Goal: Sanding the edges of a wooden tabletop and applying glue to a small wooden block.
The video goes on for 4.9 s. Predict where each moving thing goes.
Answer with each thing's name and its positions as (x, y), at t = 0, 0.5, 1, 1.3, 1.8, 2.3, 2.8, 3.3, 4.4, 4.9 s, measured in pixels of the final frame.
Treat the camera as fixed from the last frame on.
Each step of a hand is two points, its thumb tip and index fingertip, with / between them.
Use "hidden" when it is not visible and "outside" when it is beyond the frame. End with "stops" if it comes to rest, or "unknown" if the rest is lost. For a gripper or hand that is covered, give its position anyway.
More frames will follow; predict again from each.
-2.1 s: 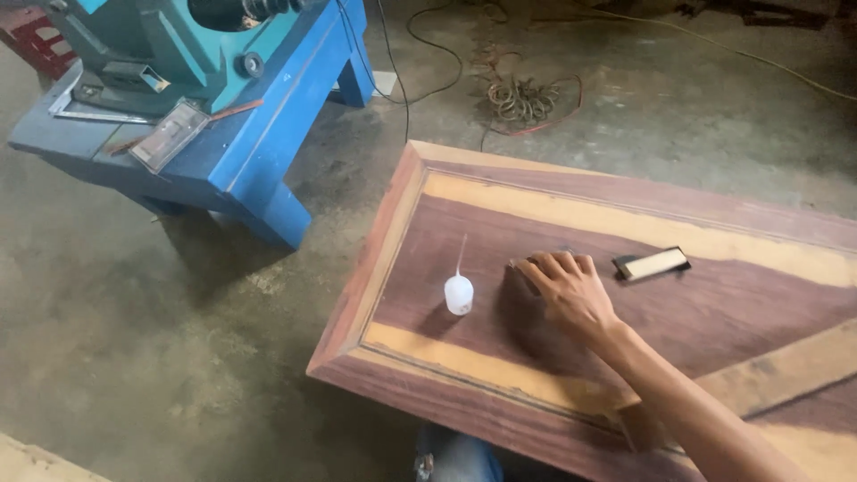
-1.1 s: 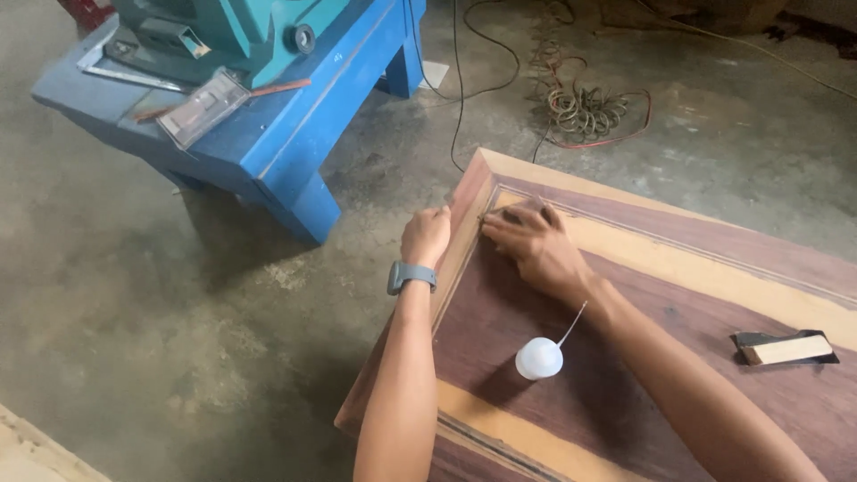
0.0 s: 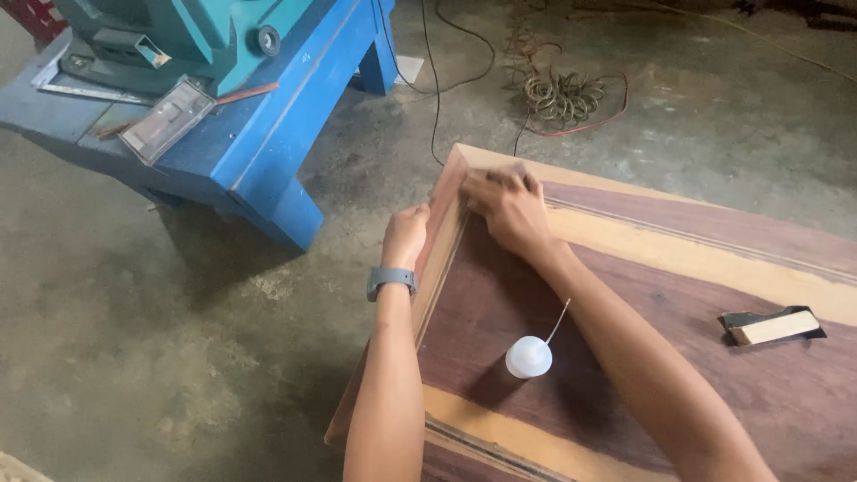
brown sandpaper piece: (498, 177) (507, 162) (508, 189) (515, 198) (525, 199) (538, 186) (546, 195) (529, 180) (548, 185) (531, 181)
right hand: (474, 195)/(470, 178) (481, 189)/(472, 172) (483, 215)/(473, 198) (490, 222)/(482, 202) (506, 218)/(496, 197) (509, 212)/(504, 187) (526, 219)/(516, 199) (500, 202)/(496, 178) (525, 207)/(511, 195) (511, 211)/(497, 184)

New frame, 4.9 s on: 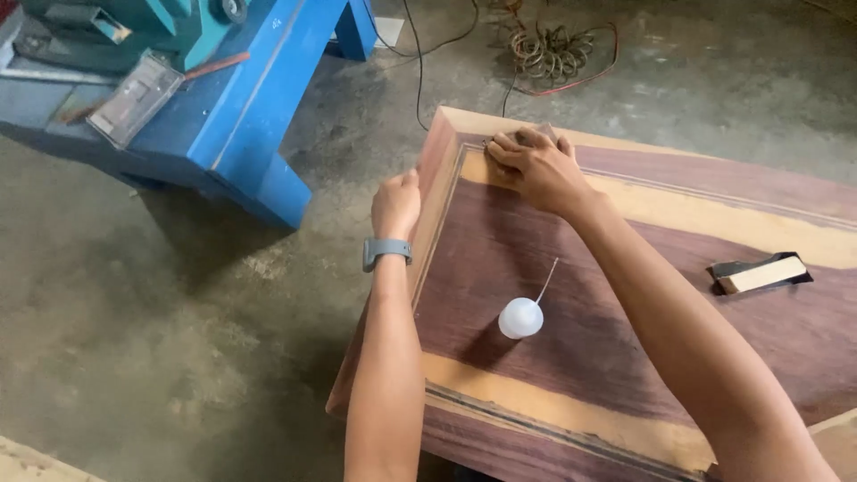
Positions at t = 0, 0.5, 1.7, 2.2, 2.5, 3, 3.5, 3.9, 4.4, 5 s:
brown sandpaper piece: (520, 143) (517, 155) (491, 146) (488, 178) (488, 146) (489, 159) (476, 149) (475, 147) (474, 151) (469, 143)
right hand: (500, 176)/(485, 148) (491, 176)/(480, 157) (462, 186)/(452, 158) (461, 210)/(452, 181) (461, 182)/(452, 155) (467, 185)/(458, 153) (462, 178)/(469, 149) (455, 173)/(471, 149) (465, 174)/(477, 147) (466, 166)/(470, 143)

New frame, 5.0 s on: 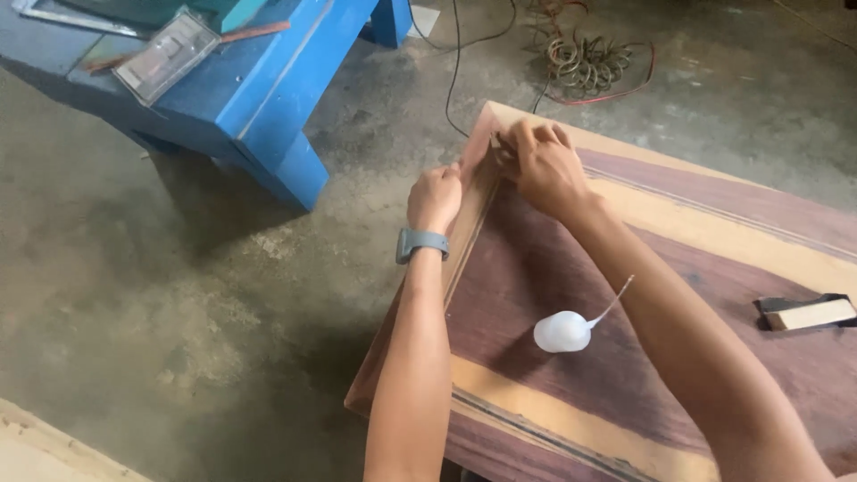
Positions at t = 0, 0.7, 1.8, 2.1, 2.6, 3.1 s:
brown sandpaper piece: (514, 145) (510, 141) (519, 178) (532, 140) (532, 138) (535, 151)
right hand: (508, 168)/(516, 144) (504, 167)/(514, 137) (504, 209)/(508, 180) (513, 168)/(507, 146) (511, 166)/(503, 147) (516, 180)/(504, 159)

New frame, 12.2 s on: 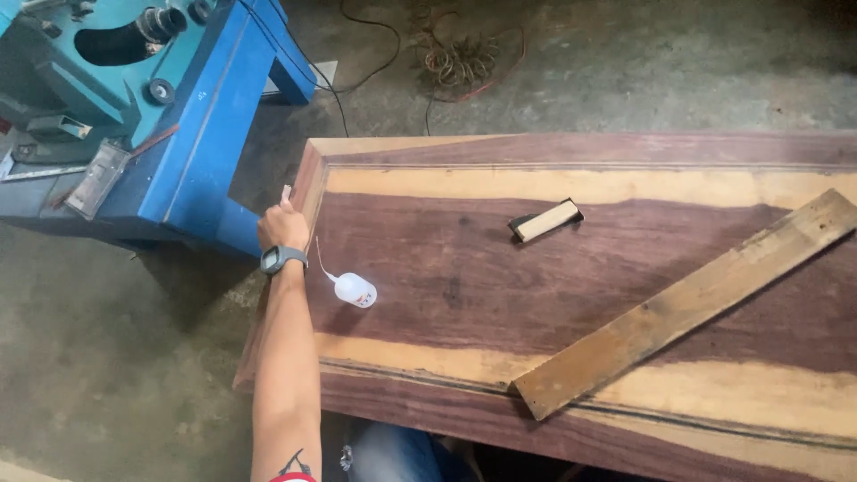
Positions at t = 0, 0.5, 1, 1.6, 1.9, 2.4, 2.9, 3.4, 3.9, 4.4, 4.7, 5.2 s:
brown sandpaper piece: (287, 195) (286, 199) (307, 177) (337, 186) (342, 174) (347, 183) (351, 181) (346, 173) (288, 235) (437, 364) (518, 227) (454, 178)
left hand: (281, 201)/(286, 214) (278, 204)/(286, 216) (317, 195)/(338, 192) (325, 200)/(345, 189) (339, 188)/(355, 164) (340, 205)/(365, 186) (343, 189)/(360, 178) (350, 188)/(363, 173) (290, 238)/(291, 225) (413, 368)/(409, 364) (333, 358)/(329, 341) (295, 218)/(294, 227)

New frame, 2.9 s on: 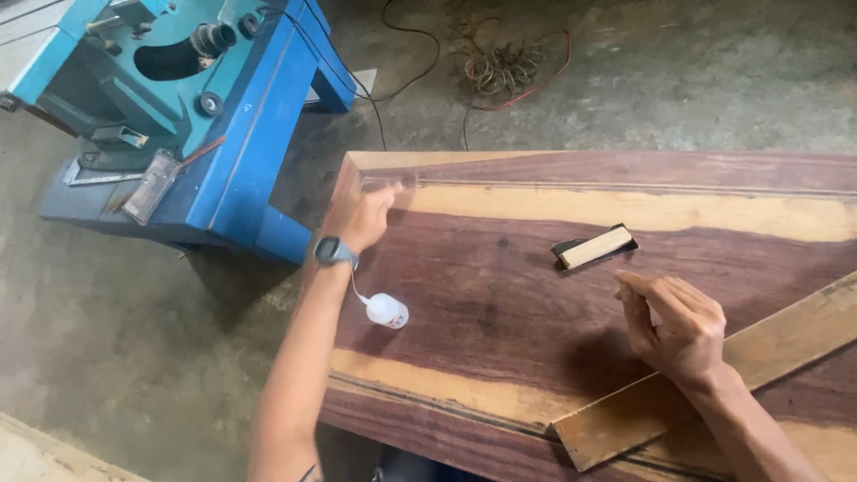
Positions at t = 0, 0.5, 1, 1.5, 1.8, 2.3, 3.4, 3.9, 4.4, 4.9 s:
brown sandpaper piece: (392, 187) (387, 179) (328, 240) (476, 390) (572, 247) (499, 187) (489, 197) (499, 219) stops
left hand: (384, 195)/(402, 184) (391, 194)/(404, 179) (330, 243)/(332, 230) (449, 390)/(445, 384) (367, 371)/(364, 353) (335, 222)/(334, 230) (334, 221)/(337, 231) (445, 194)/(436, 153) (461, 182)/(462, 161) (464, 180)/(463, 163)
right hand: (629, 282)/(620, 279) (629, 296)/(616, 291) (667, 278)/(650, 274) (516, 461)/(483, 355) (583, 268)/(571, 228) (500, 221)/(477, 198) (503, 225)/(461, 206) (488, 255)/(475, 230) stops

